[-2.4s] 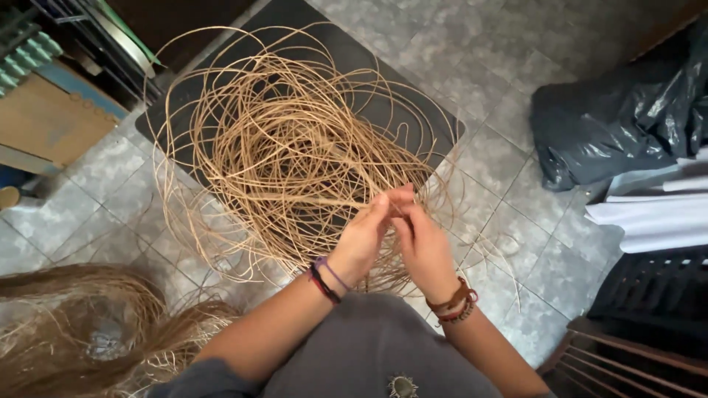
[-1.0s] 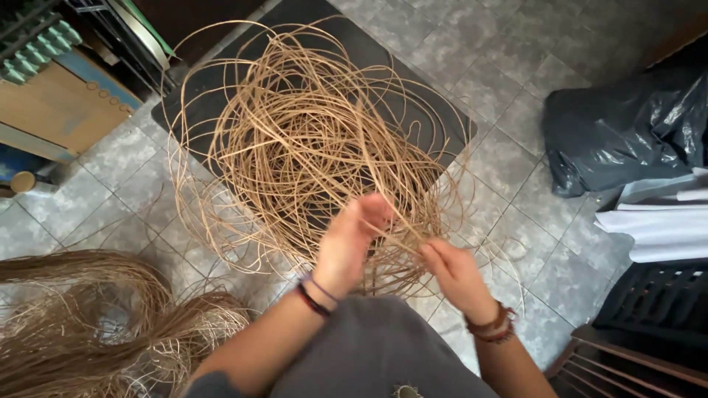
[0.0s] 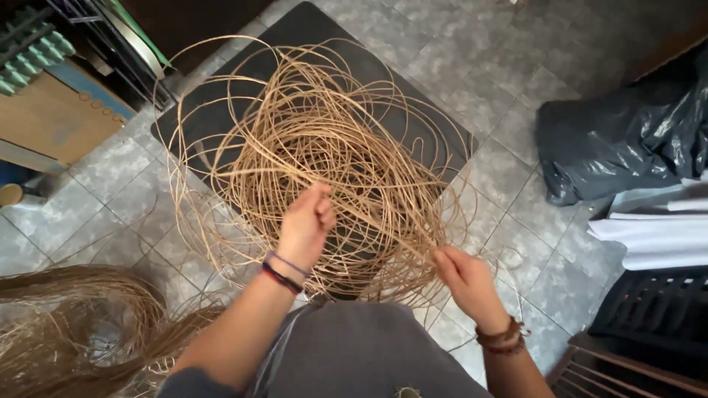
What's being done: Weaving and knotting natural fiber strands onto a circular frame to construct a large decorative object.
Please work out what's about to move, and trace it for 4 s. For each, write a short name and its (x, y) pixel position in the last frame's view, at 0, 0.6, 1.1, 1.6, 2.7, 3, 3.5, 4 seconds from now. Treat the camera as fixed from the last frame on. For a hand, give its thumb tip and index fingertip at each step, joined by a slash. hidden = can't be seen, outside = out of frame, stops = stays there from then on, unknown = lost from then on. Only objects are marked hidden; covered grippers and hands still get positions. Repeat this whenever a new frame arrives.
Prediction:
tan fiber strand: (382, 224) (392, 227) (392, 244) (392, 240) (397, 264) (394, 279) (429, 332) (336, 391)
left hand: (313, 187)/(326, 191) (389, 227)/(404, 242) (357, 214)/(374, 227) (337, 209)/(352, 219) (369, 237)/(396, 244) (373, 264)/(400, 267) (444, 354)/(425, 311) outside
right hand: (436, 254)/(428, 260) (409, 242)/(404, 252) (414, 259)/(401, 264) (429, 262)/(417, 272) (424, 283)/(415, 301) (426, 291)/(418, 310) (427, 331)/(424, 327) (366, 375)/(366, 368)

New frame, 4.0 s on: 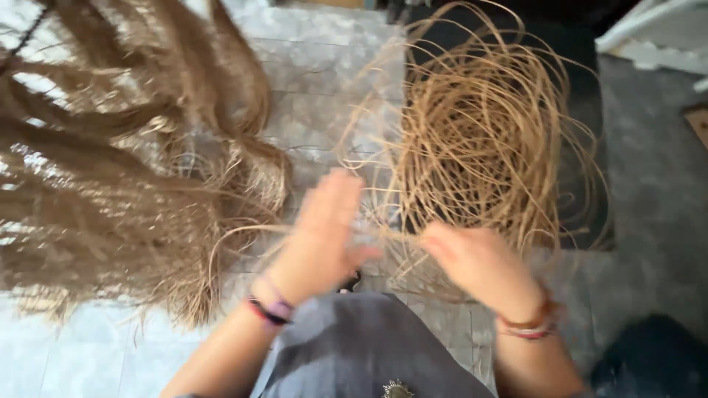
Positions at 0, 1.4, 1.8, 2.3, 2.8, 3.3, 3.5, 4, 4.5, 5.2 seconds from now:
tan fiber strand: (393, 234) (89, 185) (83, 160) (10, 134) (5, 107) (88, 110) (60, 102) (37, 104) (53, 96) (56, 105)
left hand: (380, 252)/(357, 183) (28, 226)/(37, 220) (31, 213)/(37, 208) outside (70, 121)/(12, 105) (139, 138)/(156, 144) (68, 110)/(75, 113) outside outside (18, 153)/outside
right hand: (425, 245)/(425, 246) (142, 145)/(166, 154) (135, 115)/(155, 118) (63, 86)/(58, 97) (30, 88)/(34, 86) (110, 116)/(100, 125) (124, 129)/(110, 125) (81, 102)/(75, 105) (103, 112)/(92, 111) (95, 122)/(93, 125)

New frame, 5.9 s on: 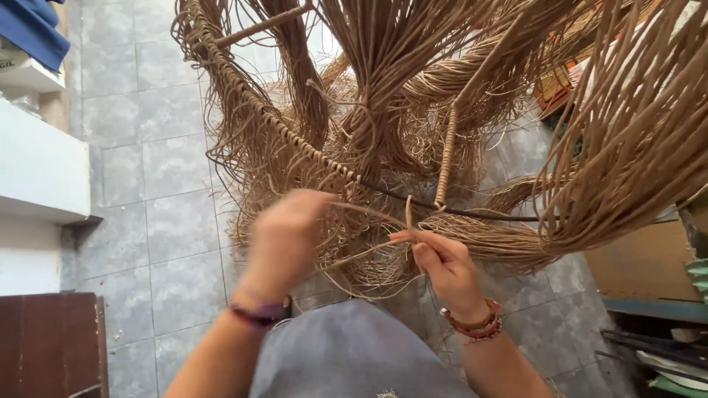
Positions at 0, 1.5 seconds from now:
tan fiber strand: (400, 224) (381, 209)
left hand: (327, 209)/(333, 197) (316, 117)/(325, 165)
right hand: (417, 243)/(394, 238) (390, 241)/(379, 247)

